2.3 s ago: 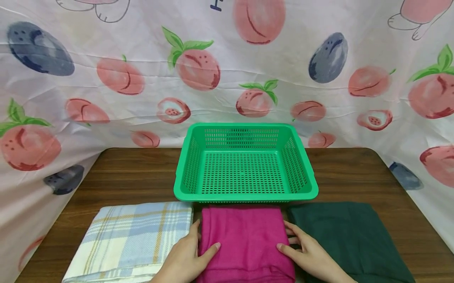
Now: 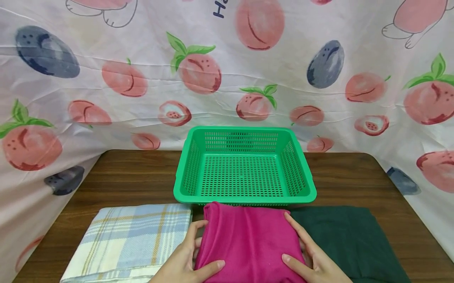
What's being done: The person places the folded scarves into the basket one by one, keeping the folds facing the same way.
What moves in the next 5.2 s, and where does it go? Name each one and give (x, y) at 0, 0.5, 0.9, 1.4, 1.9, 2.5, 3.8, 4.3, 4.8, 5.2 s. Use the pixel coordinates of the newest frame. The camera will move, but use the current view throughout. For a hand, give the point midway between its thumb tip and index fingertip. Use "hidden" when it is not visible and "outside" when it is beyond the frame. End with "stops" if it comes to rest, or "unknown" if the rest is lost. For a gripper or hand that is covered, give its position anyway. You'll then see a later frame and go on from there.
magenta folded scarf: (250, 251) (251, 247) (251, 229) (246, 201) (242, 182) (240, 167) (242, 175) stops
left hand: (210, 238) (207, 235) (204, 214) (202, 184) (201, 159) (205, 147) (212, 169) (212, 170) (206, 168) (198, 177)
right hand: (273, 232) (279, 228) (281, 208) (273, 178) (265, 161) (260, 148) (253, 167) (255, 171) (259, 176) (267, 175)

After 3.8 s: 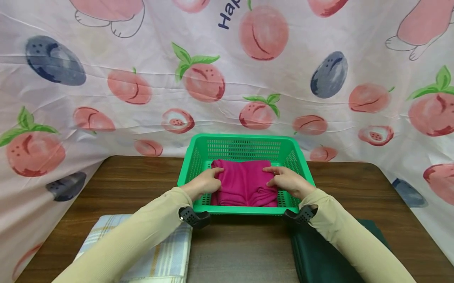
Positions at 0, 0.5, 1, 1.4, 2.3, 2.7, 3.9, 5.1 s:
blue and cream plaid scarf: (152, 258) (152, 258) (152, 258) (152, 258) (152, 258) (152, 258) (142, 251) (210, 259)
left hand: (214, 177) (214, 177) (208, 175) (199, 185) (167, 221) (136, 225) (109, 232) (167, 237)
right hand: (256, 175) (258, 179) (262, 184) (270, 184) (277, 211) (272, 225) (264, 240) (259, 248)

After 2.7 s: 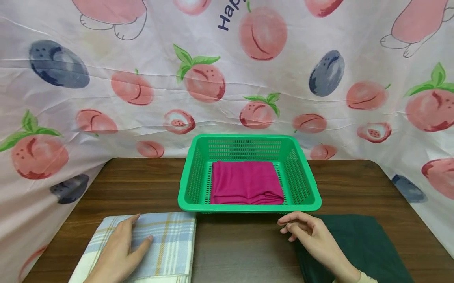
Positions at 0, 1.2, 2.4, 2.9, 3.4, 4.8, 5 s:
blue and cream plaid scarf: (140, 250) (147, 250) (216, 254) (229, 254) (231, 252) (243, 251) (245, 251)
left hand: (140, 225) (113, 232) (170, 237) (181, 236) (179, 252) (208, 245) (207, 248)
right hand: (274, 222) (266, 238) (262, 245) (266, 244) (268, 245) (261, 252) (266, 253)

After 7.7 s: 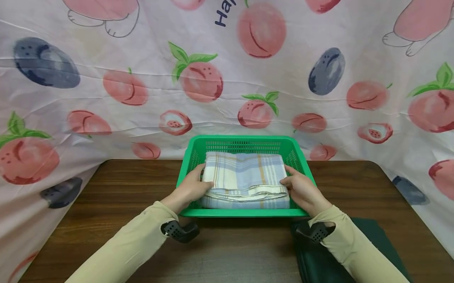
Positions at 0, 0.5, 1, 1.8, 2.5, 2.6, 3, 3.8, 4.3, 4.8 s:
dark green folded scarf: (331, 259) (331, 259) (331, 259) (331, 259) (331, 259) (331, 259) (331, 259) (339, 260) (305, 264) (282, 263)
left hand: (201, 172) (202, 182) (209, 194) (212, 196) (247, 246) (250, 250) (245, 253) (240, 258) (233, 256) (219, 250)
right hand: (274, 171) (274, 178) (273, 187) (289, 184) (336, 214) (343, 218) (362, 227) (348, 240) (322, 243) (302, 244)

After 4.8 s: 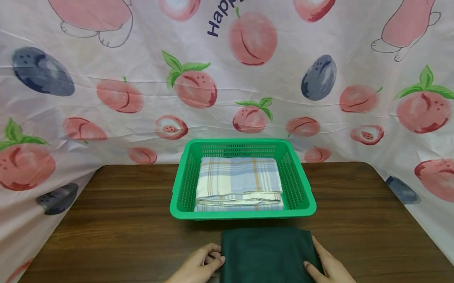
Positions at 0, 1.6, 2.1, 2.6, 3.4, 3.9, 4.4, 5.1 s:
dark green folded scarf: (270, 263) (257, 263) (259, 264) (263, 258) (247, 178) (242, 162) (239, 159) (242, 174)
left hand: (215, 253) (231, 260) (226, 263) (220, 249) (191, 169) (196, 158) (197, 154) (199, 167)

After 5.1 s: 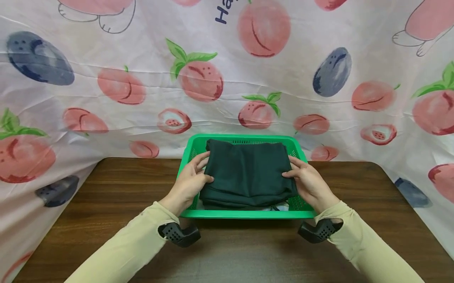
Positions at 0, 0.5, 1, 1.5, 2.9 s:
left hand: (203, 163) (201, 173) (208, 178) (210, 182) (207, 195)
right hand: (276, 162) (282, 170) (267, 176) (259, 188) (266, 203)

